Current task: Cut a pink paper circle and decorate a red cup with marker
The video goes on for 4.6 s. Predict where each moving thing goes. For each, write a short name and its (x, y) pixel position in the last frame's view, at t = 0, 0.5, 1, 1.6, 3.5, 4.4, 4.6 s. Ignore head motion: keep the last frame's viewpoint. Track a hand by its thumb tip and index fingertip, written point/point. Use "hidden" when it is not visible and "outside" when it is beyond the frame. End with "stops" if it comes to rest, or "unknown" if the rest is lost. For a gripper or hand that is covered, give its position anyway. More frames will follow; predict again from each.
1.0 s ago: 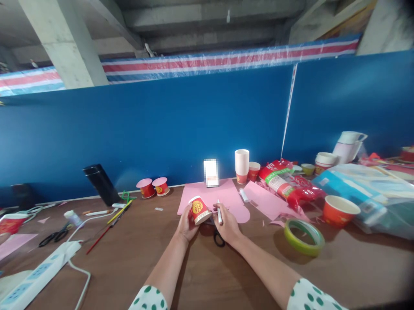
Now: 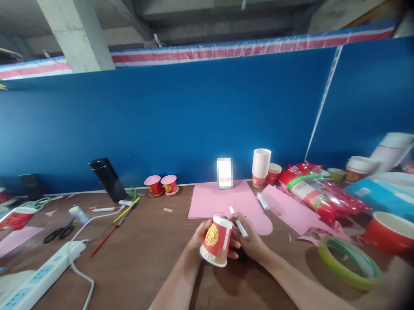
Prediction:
red paper cup with gold emblem: (217, 241) (220, 245) (222, 244) (224, 246) (227, 248) stops
left hand: (212, 220)/(236, 226) (217, 224)/(239, 224) (217, 224)/(238, 226) (218, 229)/(238, 229) stops
right hand: (229, 227)/(229, 224) (230, 228)/(231, 227) (235, 218)/(234, 226) (232, 223)/(231, 225) (231, 230)/(229, 227) (231, 223)/(230, 235) (231, 219)/(226, 229)

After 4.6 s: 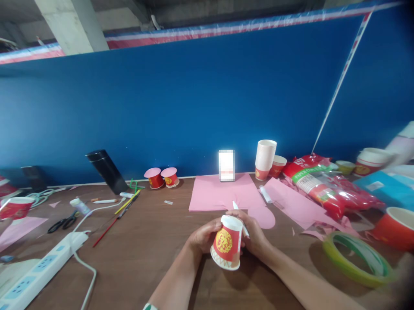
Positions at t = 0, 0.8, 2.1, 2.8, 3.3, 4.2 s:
right hand: (233, 213)/(227, 223) (233, 217)/(226, 221) (234, 215)/(230, 223) (234, 219)/(228, 220) (233, 218)/(229, 222) (232, 226)/(226, 220)

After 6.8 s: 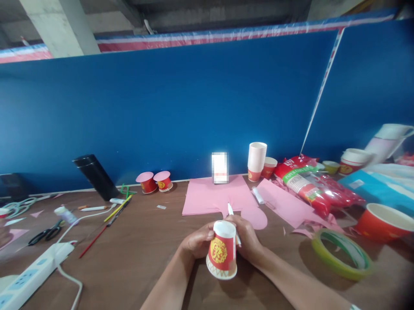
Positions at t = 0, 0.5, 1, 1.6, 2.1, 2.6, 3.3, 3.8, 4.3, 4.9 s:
red paper cup with gold emblem: (223, 250) (222, 250) (222, 249) (222, 250) (222, 251) (219, 244) (213, 212) stops
white marker: (234, 224) (233, 223) (233, 222) (234, 224) (232, 223) (234, 222) (236, 216) stops
left hand: (214, 235)/(233, 230) (214, 236)/(234, 226) (214, 236)/(234, 226) (214, 237)/(234, 229) (214, 237)/(234, 230) (209, 231)/(227, 223) (205, 204)/(212, 203) (215, 211)/(217, 206) (215, 211)/(217, 204) (209, 207)/(217, 205)
right hand: (228, 220)/(223, 231) (227, 221)/(223, 228) (226, 226)/(219, 224) (228, 219)/(223, 230) (225, 229)/(218, 222) (227, 220)/(225, 228) (227, 218)/(224, 212) (229, 214)/(225, 211) stops

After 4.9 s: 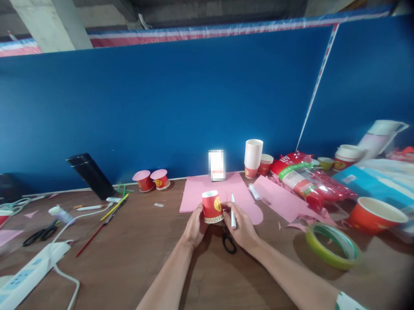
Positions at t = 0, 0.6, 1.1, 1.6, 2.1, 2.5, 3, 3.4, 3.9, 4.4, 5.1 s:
red paper cup with gold emblem: (212, 208) (212, 205) (213, 200) (214, 203) (211, 201) (212, 201) (213, 200) (210, 198) (214, 200) (213, 201) (205, 200)
white marker: (233, 212) (231, 212) (233, 211) (233, 212) (232, 212) (232, 212) (233, 212) (234, 211) (233, 211) (233, 211) (223, 230)
left hand: (206, 203)/(214, 202) (205, 202)/(213, 200) (207, 204)/(208, 195) (212, 208)/(212, 199) (211, 205)/(207, 198) (211, 206)/(208, 199) (213, 209)/(208, 198) (214, 209)/(194, 192) (215, 209)/(201, 193) (217, 211)/(202, 194) (197, 201)/(212, 200)
right hand: (225, 211)/(221, 207) (219, 219)/(221, 205) (225, 212)/(222, 204) (225, 214)/(223, 204) (221, 215)/(221, 203) (222, 214)/(222, 203) (222, 213)/(223, 203) (223, 211)/(224, 201) (223, 212)/(224, 203) (222, 213)/(222, 201) (216, 236)/(207, 223)

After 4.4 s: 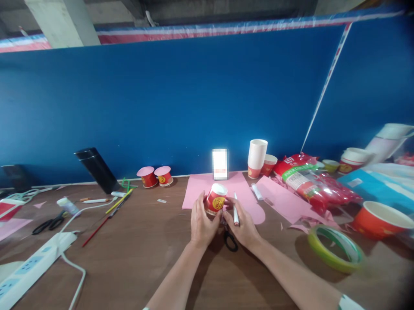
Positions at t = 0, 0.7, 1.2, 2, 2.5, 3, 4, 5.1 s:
red paper cup with gold emblem: (216, 199) (208, 198) (193, 201) (214, 201) (214, 201) (215, 204) stops
white marker: (235, 210) (226, 228) (233, 213) (241, 213) (238, 216) (238, 213) (238, 217) (238, 218)
left hand: (220, 209)/(205, 192) (200, 198)/(214, 198) (190, 202)/(205, 194) (210, 202)/(215, 200) (210, 200)/(218, 201) (211, 201)/(220, 203) (211, 200)/(217, 203) (211, 200)/(216, 203)
right hand: (225, 211)/(225, 199) (218, 233)/(210, 220) (226, 217)/(222, 203) (234, 210)/(227, 200) (232, 213)/(226, 207) (231, 211)/(229, 212) (230, 214)/(227, 215) (230, 215)/(226, 217)

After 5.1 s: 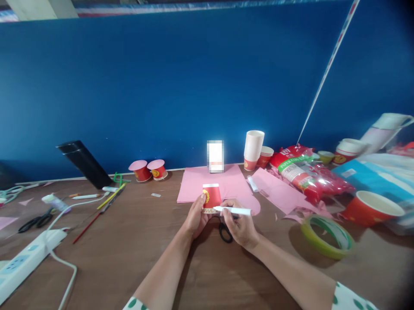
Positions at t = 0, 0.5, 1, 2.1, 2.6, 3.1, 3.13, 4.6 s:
white marker: (233, 210) (232, 210) (232, 209) (236, 204) (239, 200) (242, 197) (242, 197) (238, 204)
left hand: (206, 193)/(211, 196) (206, 193)/(212, 196) (208, 195)/(212, 195) (209, 197)/(216, 195) (209, 196)/(217, 191) (209, 197)/(219, 195) (209, 197)/(219, 195) (203, 193)/(215, 195)
right hand: (224, 208)/(221, 209) (224, 208)/(221, 210) (224, 207)/(221, 210) (228, 202)/(225, 204) (233, 197)/(229, 202) (236, 192)/(233, 199) (237, 192)/(233, 199) (232, 200)/(228, 200)

